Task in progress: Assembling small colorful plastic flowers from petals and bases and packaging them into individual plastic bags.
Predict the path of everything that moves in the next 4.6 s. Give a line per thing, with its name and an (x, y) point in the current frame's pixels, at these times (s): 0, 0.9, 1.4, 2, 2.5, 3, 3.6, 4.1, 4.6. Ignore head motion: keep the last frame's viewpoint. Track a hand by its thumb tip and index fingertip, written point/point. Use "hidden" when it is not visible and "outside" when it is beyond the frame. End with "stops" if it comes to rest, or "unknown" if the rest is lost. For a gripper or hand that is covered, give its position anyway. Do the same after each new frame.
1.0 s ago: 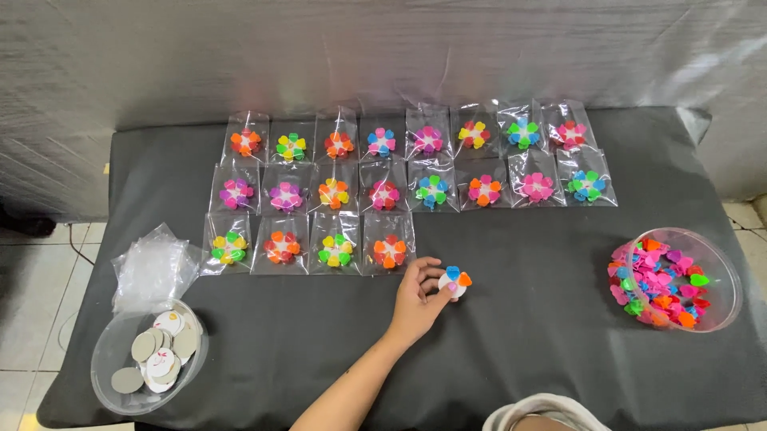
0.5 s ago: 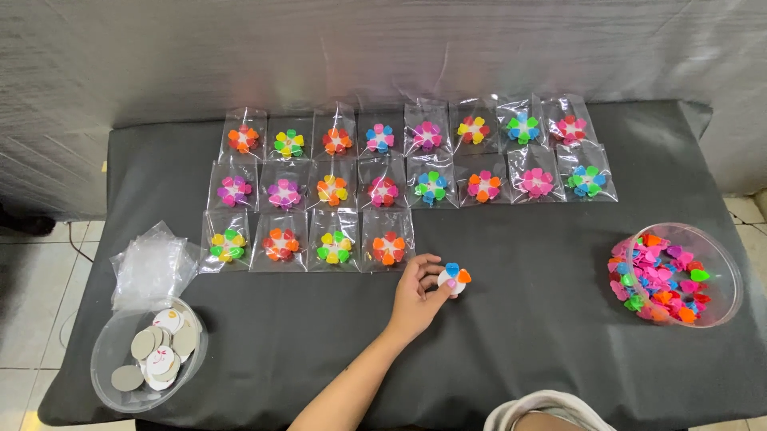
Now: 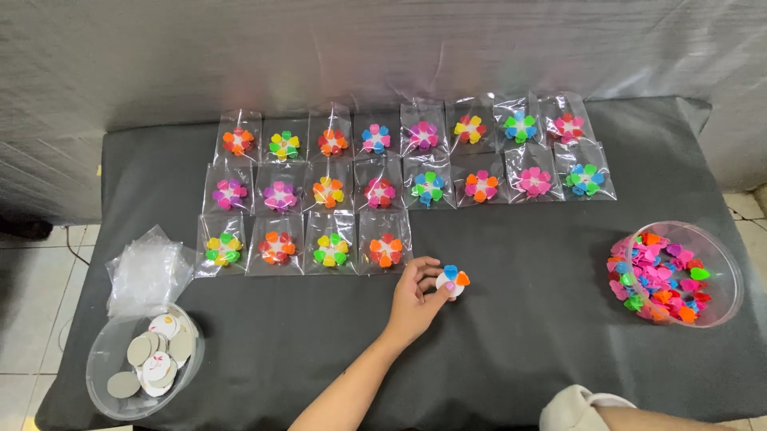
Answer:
blue plastic petal: hidden hidden (637, 224) (485, 242) (459, 273) (457, 273) (458, 273) (460, 275) (452, 277)
left hand: (454, 285)/(439, 264) (449, 286)/(439, 268) (447, 284)/(439, 270) (444, 280)/(433, 269) (440, 276)/(428, 269) (441, 275)/(427, 271) (444, 277)/(430, 271) (454, 287)/(436, 264) (446, 283)/(443, 267)
right hand: (737, 321)/(732, 311) (640, 260)/(638, 248) (646, 224)/(641, 220) (480, 253)/(485, 233) (458, 280)/(461, 266) (455, 279)/(455, 263) (457, 281)/(455, 265) (458, 284)/(453, 257) (587, 216)/(579, 216)

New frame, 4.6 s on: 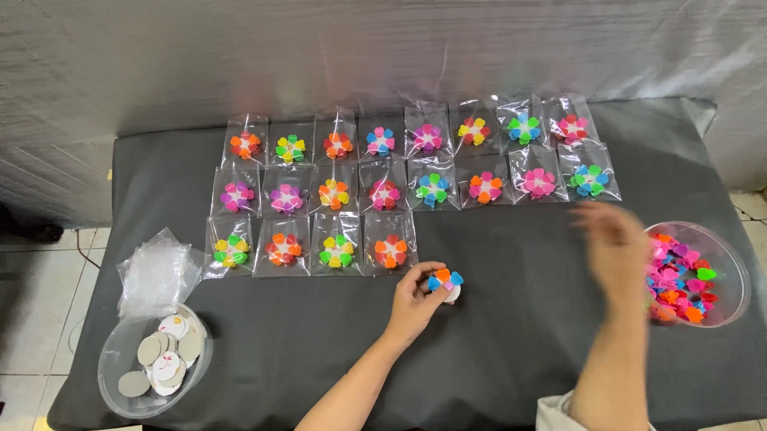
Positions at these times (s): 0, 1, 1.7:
right hand: (591, 217)/(583, 217) (670, 251)/(653, 243) (594, 213)/(602, 216)

